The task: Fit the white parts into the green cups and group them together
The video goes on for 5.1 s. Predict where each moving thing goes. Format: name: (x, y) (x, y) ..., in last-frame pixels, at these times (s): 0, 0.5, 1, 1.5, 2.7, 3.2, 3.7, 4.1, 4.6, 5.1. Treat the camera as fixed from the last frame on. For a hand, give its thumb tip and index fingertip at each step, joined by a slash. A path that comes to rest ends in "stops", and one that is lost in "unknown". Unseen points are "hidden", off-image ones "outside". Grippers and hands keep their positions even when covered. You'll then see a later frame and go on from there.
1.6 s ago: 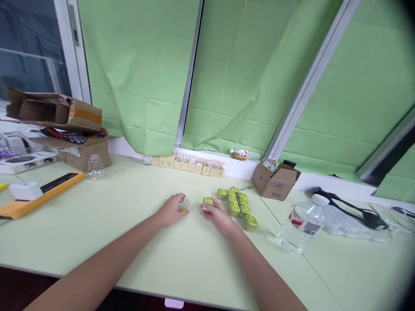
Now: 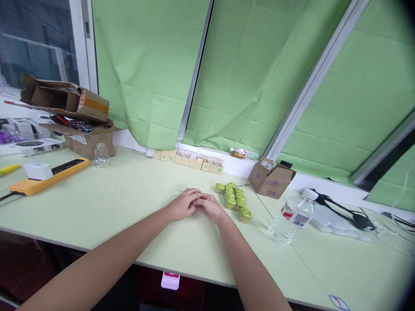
left hand: (192, 206)/(206, 196) (193, 207)/(201, 198) (196, 206)/(200, 197) (193, 206)/(199, 198) (194, 207)/(198, 196) (194, 207)/(197, 196) (194, 207)/(197, 196) (190, 204)/(194, 193) stops
right hand: (193, 202)/(192, 199) (195, 205)/(195, 203) (198, 202)/(196, 204) (202, 204)/(199, 203) unknown

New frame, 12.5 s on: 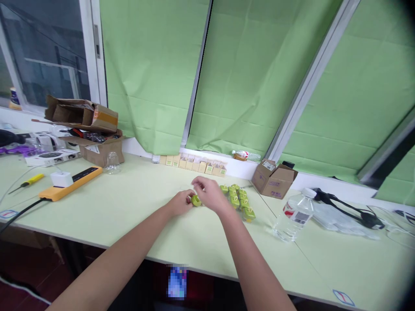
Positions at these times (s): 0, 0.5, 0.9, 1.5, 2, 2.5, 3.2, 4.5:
green plastic cup: (196, 200) (194, 196) (196, 197) (192, 194) (190, 200) (185, 197) stops
left hand: (193, 206)/(197, 199) (194, 202)/(199, 193) (196, 201)/(201, 192) (194, 200)/(196, 191) (191, 207)/(192, 199) (187, 199)/(188, 189) (167, 178)/(167, 178) (185, 203)/(185, 203)
right hand: (193, 195)/(188, 196) (198, 198)/(194, 199) (200, 197)/(197, 197) (212, 192)/(211, 193) (212, 203)/(212, 201) (201, 203)/(201, 195) (217, 191)/(216, 191) (201, 208)/(202, 208)

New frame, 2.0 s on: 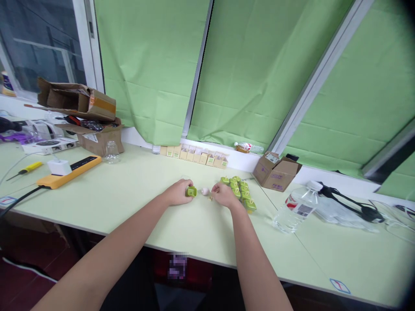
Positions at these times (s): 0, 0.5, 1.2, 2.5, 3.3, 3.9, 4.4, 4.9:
left hand: (191, 197)/(193, 190) (188, 189)/(189, 179) (167, 168)/(168, 168) (186, 194)/(186, 193) (192, 191)/(192, 184) (194, 192)/(197, 189) (192, 192)/(197, 192) (193, 191)/(199, 188)
right hand: (213, 194)/(213, 192) (202, 194)/(202, 185) (219, 182)/(218, 182) (202, 199)/(202, 199) (206, 180)/(205, 180) (198, 189)/(195, 190) (196, 191)/(194, 194) (196, 187)/(195, 188)

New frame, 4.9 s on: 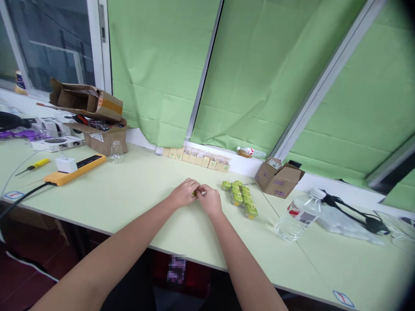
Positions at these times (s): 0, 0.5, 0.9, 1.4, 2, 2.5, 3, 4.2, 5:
green plastic cup: (196, 193) (201, 187) (202, 186) (202, 185) (205, 182) (203, 188) (193, 180) (196, 185) (194, 187)
left hand: (195, 194)/(201, 191) (202, 195)/(205, 181) (201, 187)/(197, 190) (202, 194)/(203, 183) (193, 177)/(196, 166) (203, 194)/(208, 184) (195, 185)/(194, 177) (197, 190)/(199, 183) (196, 191)/(199, 186)
right hand: (198, 190)/(197, 191) (200, 186)/(201, 188) (200, 185)/(200, 187) (200, 186)/(202, 188) (205, 182)/(206, 184) (202, 186)/(204, 188) (201, 194)/(199, 188) (202, 186)/(205, 182) (199, 188)/(200, 185)

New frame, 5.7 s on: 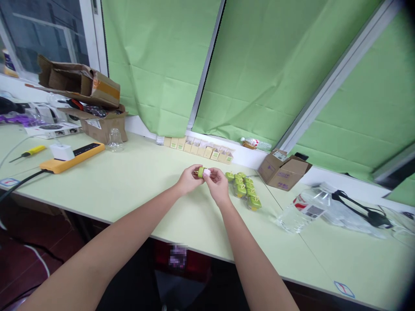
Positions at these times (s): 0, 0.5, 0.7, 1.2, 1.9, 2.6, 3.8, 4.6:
green plastic cup: (200, 172) (201, 173) (201, 173) (202, 175) (202, 174) (203, 181) stops
small white round part: (207, 173) (204, 176) (201, 177) (201, 180) (202, 180) (203, 175) hidden hidden
left hand: (206, 179)/(204, 168) (204, 173)/(206, 171) (201, 174)/(203, 174) (201, 177)/(204, 175) (202, 176)/(206, 177) (206, 170)/(207, 176) (205, 169)/(204, 176) (203, 168)/(208, 179)

